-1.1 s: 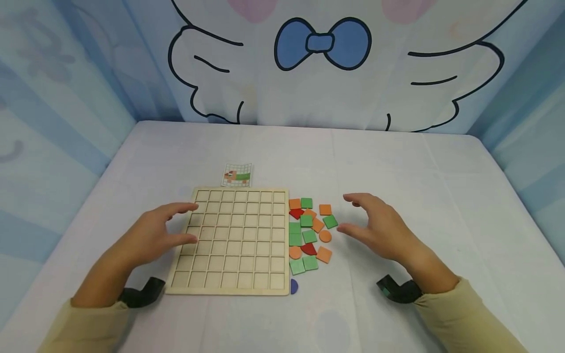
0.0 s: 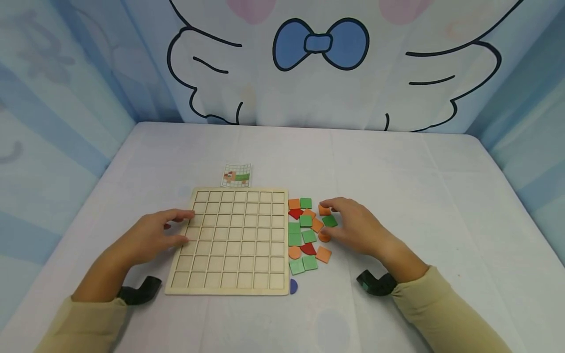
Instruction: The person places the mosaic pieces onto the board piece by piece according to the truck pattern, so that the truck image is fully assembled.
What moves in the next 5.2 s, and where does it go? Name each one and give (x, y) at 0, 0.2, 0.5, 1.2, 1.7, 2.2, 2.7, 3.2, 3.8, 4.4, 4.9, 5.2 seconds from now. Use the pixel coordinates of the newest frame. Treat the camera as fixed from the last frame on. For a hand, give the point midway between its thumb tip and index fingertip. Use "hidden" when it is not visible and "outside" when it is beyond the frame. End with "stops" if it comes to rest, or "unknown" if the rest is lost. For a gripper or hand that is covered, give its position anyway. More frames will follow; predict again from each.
green square tile: (305, 222) (305, 222) (305, 222) (305, 222) (305, 222) (306, 221) (305, 220) (305, 220) (295, 227) (285, 241) (280, 247) (278, 248)
right hand: (323, 216) (322, 216) (321, 216) (315, 216) (310, 218) (309, 219) (308, 219) (307, 219) (299, 228) (288, 239) (283, 245) (281, 247)

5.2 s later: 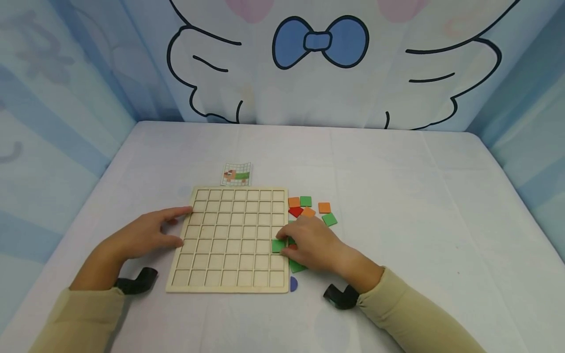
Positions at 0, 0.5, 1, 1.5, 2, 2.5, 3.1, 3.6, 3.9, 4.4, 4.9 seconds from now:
green square tile: (308, 235) (308, 235) (308, 235) (308, 235) (308, 235) (308, 235) (309, 234) (308, 234) (307, 234) (297, 234) (284, 239)
right hand: (281, 245) (280, 246) (280, 246) (285, 238) (305, 225) (313, 232) (311, 233) (310, 233) (310, 233) (300, 233) (288, 239)

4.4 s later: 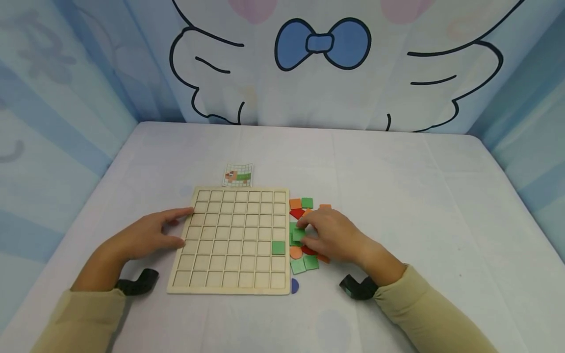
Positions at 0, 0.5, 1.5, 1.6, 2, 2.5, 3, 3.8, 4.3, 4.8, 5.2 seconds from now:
green square tile: (298, 235) (286, 240) (272, 247) (270, 248) (266, 249) stops
right hand: (302, 235) (290, 240) (274, 245) (273, 246) (268, 247) (267, 248) (265, 247) (266, 247) (277, 231) (299, 224) (297, 225)

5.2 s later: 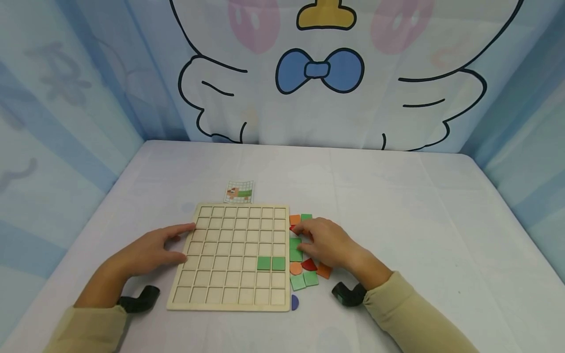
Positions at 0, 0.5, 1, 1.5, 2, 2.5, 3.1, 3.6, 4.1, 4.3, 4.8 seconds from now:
green square tile: (295, 244) (295, 243) (295, 243) (301, 243) (303, 244) (304, 242) (303, 242) (302, 242) (299, 241) (294, 241) (281, 247)
right hand: (296, 239) (297, 239) (297, 241) (302, 242) (303, 242) (303, 242) (303, 242) (303, 243) (301, 240) (297, 241) (284, 246)

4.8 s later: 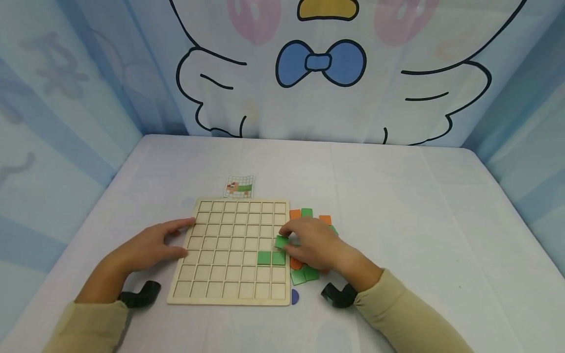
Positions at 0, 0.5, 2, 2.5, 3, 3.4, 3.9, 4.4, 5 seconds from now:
green square tile: (282, 242) (268, 247) (251, 257) stops
right hand: (284, 241) (270, 245) (253, 255) (252, 254) (252, 254) (264, 246) (291, 239) (298, 244) (299, 241)

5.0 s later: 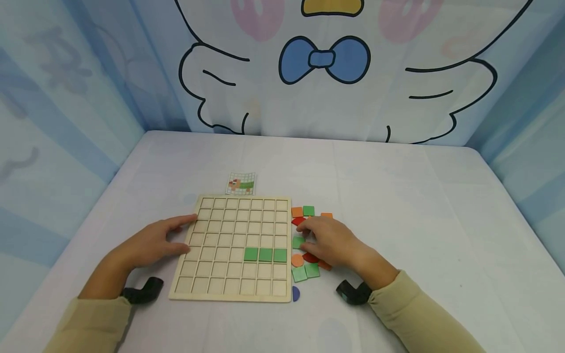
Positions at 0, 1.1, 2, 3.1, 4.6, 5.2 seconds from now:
green square tile: (298, 243) (300, 238) (300, 235) (299, 233) (289, 235) (266, 242)
right hand: (301, 239) (297, 236) (295, 235) (299, 234) (291, 235) (268, 242)

